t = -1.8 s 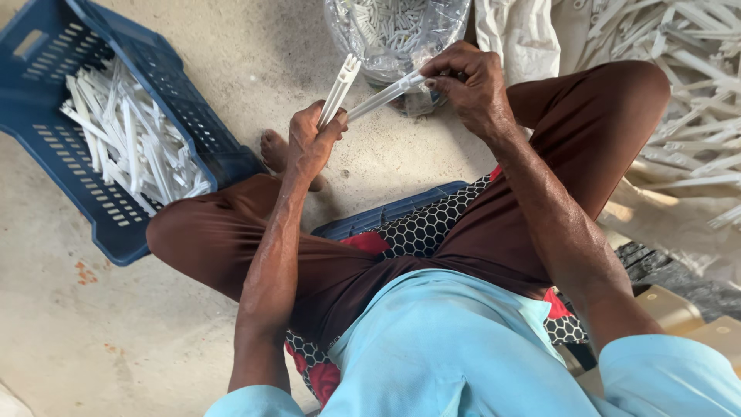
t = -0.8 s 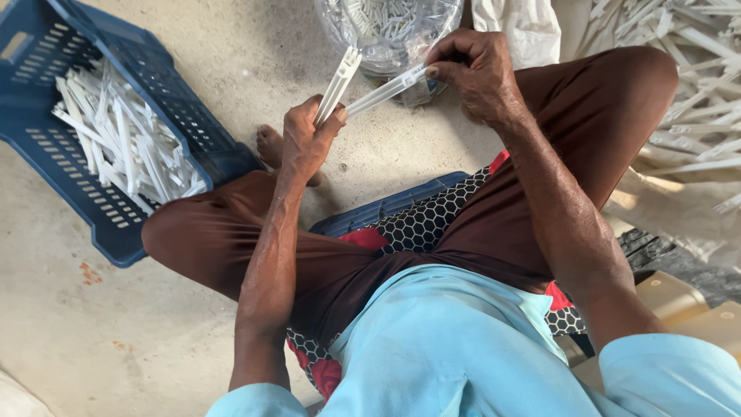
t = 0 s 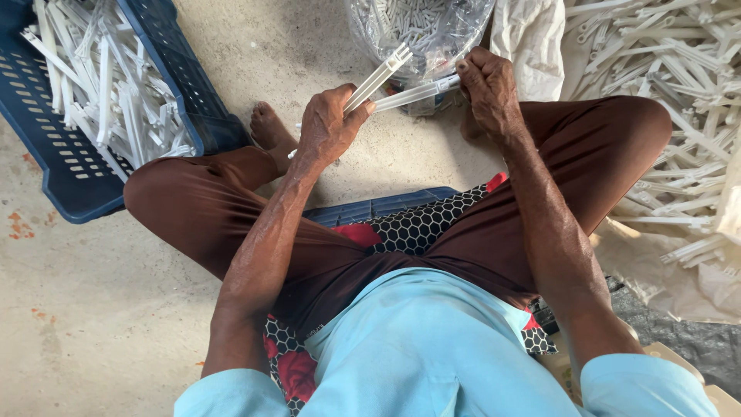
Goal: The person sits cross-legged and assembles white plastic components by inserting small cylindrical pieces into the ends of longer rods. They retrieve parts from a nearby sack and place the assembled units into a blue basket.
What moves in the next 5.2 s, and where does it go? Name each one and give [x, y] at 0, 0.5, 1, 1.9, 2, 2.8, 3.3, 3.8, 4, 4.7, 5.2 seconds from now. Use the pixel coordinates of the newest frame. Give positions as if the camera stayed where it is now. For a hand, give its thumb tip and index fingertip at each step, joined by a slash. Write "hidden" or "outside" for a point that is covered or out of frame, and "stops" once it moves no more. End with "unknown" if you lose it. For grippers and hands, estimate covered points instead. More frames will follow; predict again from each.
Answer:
right hand: [460, 59]/[464, 81] [459, 63]/[465, 67] [456, 74]/[464, 81] [451, 81]/[459, 80] [451, 81]/[459, 80] [464, 67]/[467, 78] [465, 71]/[466, 83] [465, 68]/[461, 88] [463, 73]/[463, 92] [470, 61]/[463, 88] [466, 63]/[461, 87]

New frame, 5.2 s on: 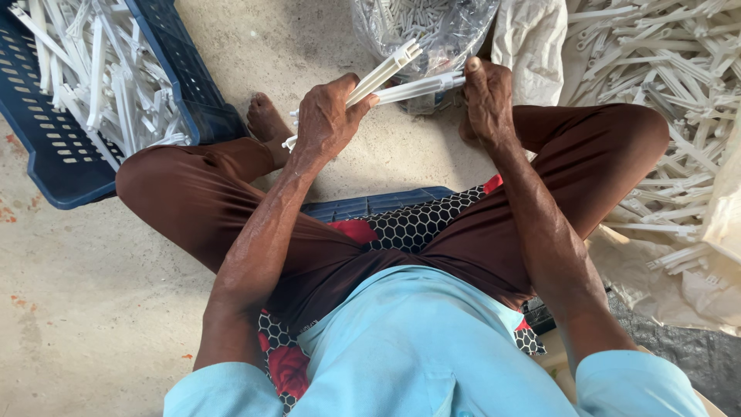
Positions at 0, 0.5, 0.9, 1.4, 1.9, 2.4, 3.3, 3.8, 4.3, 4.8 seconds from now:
white plastic rod with slotted end: [357, 94] [356, 95] [357, 96] [357, 94] [361, 97] [365, 95] [347, 83] [336, 76] [350, 84] [362, 94]
small white cylindrical piece: hidden hidden hidden hidden hidden hidden [456, 91] [470, 55] [449, 61] [433, 71]
right hand: [471, 63]/[463, 87] [465, 66]/[460, 91] [462, 69]/[464, 89] [463, 71]/[462, 88] [465, 65]/[460, 94] [465, 64]/[466, 90] [457, 74]/[456, 70] [467, 58]/[464, 51] [455, 65]/[459, 58] [446, 70]/[447, 63]

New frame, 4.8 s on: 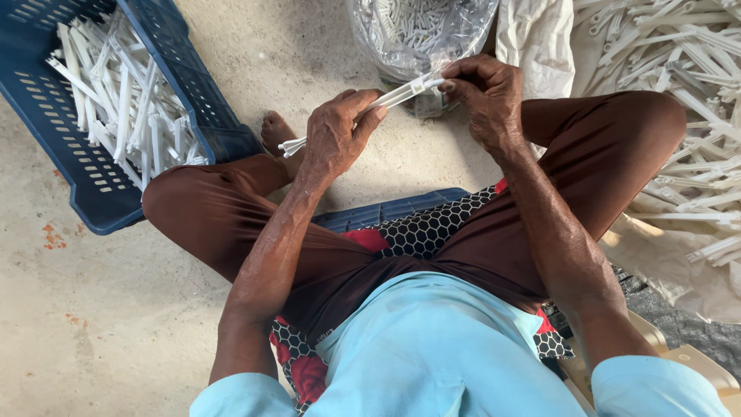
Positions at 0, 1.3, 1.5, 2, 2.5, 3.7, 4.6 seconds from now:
left hand: [385, 111]/[380, 98] [388, 120]/[386, 105] [389, 119]/[386, 106] [391, 119]/[386, 108] [390, 120]/[386, 112] stops
right hand: [447, 79]/[447, 73] [437, 92]/[439, 87] [436, 87]/[439, 84] [437, 77]/[448, 100] [440, 90]/[447, 94] [439, 83]/[447, 99] [449, 87]/[454, 100]

